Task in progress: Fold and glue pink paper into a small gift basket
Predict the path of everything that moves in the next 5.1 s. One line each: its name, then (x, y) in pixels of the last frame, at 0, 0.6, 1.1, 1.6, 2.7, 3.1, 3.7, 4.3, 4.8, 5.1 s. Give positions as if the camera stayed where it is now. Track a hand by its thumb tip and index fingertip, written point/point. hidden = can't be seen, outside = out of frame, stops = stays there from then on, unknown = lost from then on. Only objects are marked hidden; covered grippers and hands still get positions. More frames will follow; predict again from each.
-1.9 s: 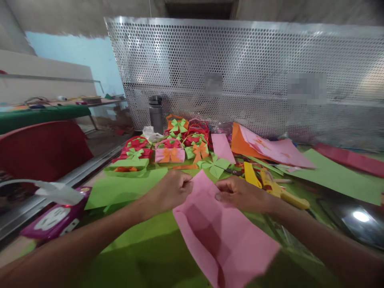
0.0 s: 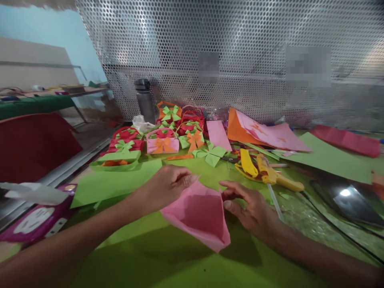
pink folded paper basket: (200, 214) (200, 210) (194, 209) (200, 214) (203, 218) (204, 218) (204, 218) (207, 214) (204, 196) (203, 204)
right hand: (223, 203)/(218, 186) (226, 206)/(218, 187) (227, 205)/(217, 195) (228, 205)/(219, 195) (221, 214)/(211, 203) (221, 213)/(211, 202) (221, 220)/(210, 205) (228, 213)/(216, 206) (238, 197)/(225, 197) (235, 205)/(220, 201)

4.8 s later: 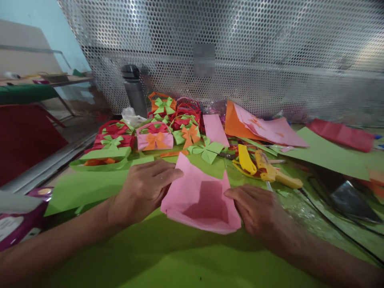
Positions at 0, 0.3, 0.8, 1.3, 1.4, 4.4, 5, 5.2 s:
pink folded paper basket: (201, 198) (199, 207) (200, 211) (202, 210) (204, 211) (208, 211) stops
yellow hot glue gun: (272, 173) (272, 173) (272, 173) (269, 169) (267, 167) (238, 179) stops
left hand: (174, 177)/(183, 176) (181, 185)/(187, 187) (186, 191)/(192, 194) (185, 192)/(190, 195) (185, 192)/(190, 196) (187, 195)/(192, 199) stops
right hand: (238, 198)/(223, 198) (234, 207)/(218, 203) (235, 189)/(228, 170) (279, 177)/(272, 168) (277, 175)/(271, 169) (239, 198)/(227, 182) (237, 200)/(223, 187) (237, 198)/(225, 189)

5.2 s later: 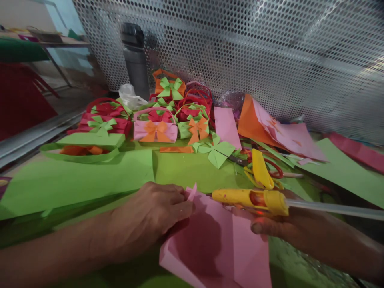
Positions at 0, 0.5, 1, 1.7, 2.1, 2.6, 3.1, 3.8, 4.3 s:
pink folded paper basket: (216, 242) (207, 189) (190, 165) (171, 238) (152, 259) (168, 279) outside (193, 245) (158, 217)
yellow hot glue gun: (257, 201) (251, 176) (240, 192) (239, 210) (258, 242) stops
left hand: (189, 214)/(194, 216) (161, 179)/(173, 177) (146, 161)/(165, 153) (153, 146)/(155, 137) (171, 179)/(185, 176) (186, 215)/(188, 208) (184, 205)/(197, 216) unknown
right hand: (252, 224)/(236, 207) (263, 179)/(251, 160) (265, 197)/(243, 173) (250, 199)/(247, 186) (229, 224)/(207, 203) (226, 224)/(207, 234) (224, 228)/(199, 221) (215, 251)/(196, 231) (201, 264)/(187, 245)

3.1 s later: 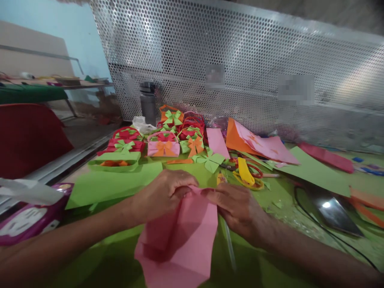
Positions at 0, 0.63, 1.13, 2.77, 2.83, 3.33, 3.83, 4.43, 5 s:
pink folded paper basket: (180, 238) (198, 199) (175, 199) (185, 197) (185, 197) (186, 195) (185, 196) (183, 193) (185, 191)
left hand: (191, 188)/(199, 196) (202, 199)/(209, 197) (179, 232)/(186, 232) (169, 233)/(179, 239) (168, 235)/(179, 241) (180, 245)/(185, 240) (184, 249)/(178, 249) (183, 241)/(179, 245) (176, 231)/(177, 240)
right hand: (217, 202)/(201, 198) (212, 213)/(200, 204) (205, 228)/(195, 210) (199, 211)/(202, 218) (198, 212)/(201, 218) (196, 209)/(201, 217) (208, 244)/(196, 240) (199, 230)/(196, 232) (193, 225)/(195, 233)

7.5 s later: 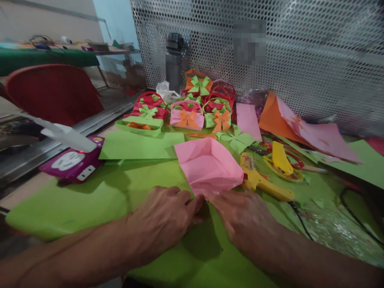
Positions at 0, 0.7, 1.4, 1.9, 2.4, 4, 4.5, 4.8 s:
pink folded paper basket: (208, 166) (208, 167) (207, 166) (208, 166) (206, 167) (212, 163) (215, 162) (216, 161)
left hand: (197, 217)/(198, 202) (199, 211)/(192, 212) (197, 212)/(196, 207) (198, 213)/(196, 208) (199, 211)/(192, 212) (198, 188)/(203, 188) (199, 191)/(218, 166) (201, 190)/(219, 172)
right hand: (221, 210)/(206, 199) (226, 224)/(220, 227) (227, 220)/(209, 207) (229, 221)/(213, 212) (228, 212)/(209, 198) (219, 194)/(218, 192) (210, 197)/(211, 196) (214, 189)/(213, 193)

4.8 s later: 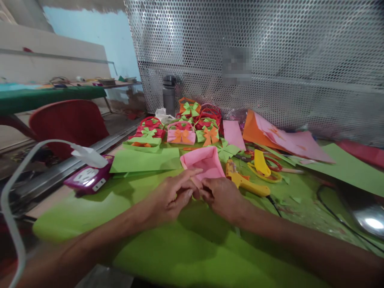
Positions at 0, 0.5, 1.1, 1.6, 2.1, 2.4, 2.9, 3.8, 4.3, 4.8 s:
pink folded paper basket: (203, 167) (200, 169) (197, 169) (200, 172) (201, 172) (201, 173) (202, 173) (201, 173) (200, 172) (198, 175)
left hand: (190, 189)/(204, 174) (189, 196)/(192, 197) (190, 197)/(190, 200) (195, 211)/(195, 204) (197, 221)/(202, 196) (196, 224)/(200, 200) (196, 215)/(199, 203) (189, 189)/(194, 188) (190, 193)/(192, 195) (190, 200)/(186, 205)
right hand: (205, 192)/(205, 196) (206, 196)/(213, 202) (203, 183)/(213, 190) (206, 187)/(203, 187) (212, 193)/(210, 194) (211, 207)/(211, 210) (221, 210)/(211, 211) (216, 203)/(210, 204) (207, 197)/(205, 197) (208, 211)/(207, 212)

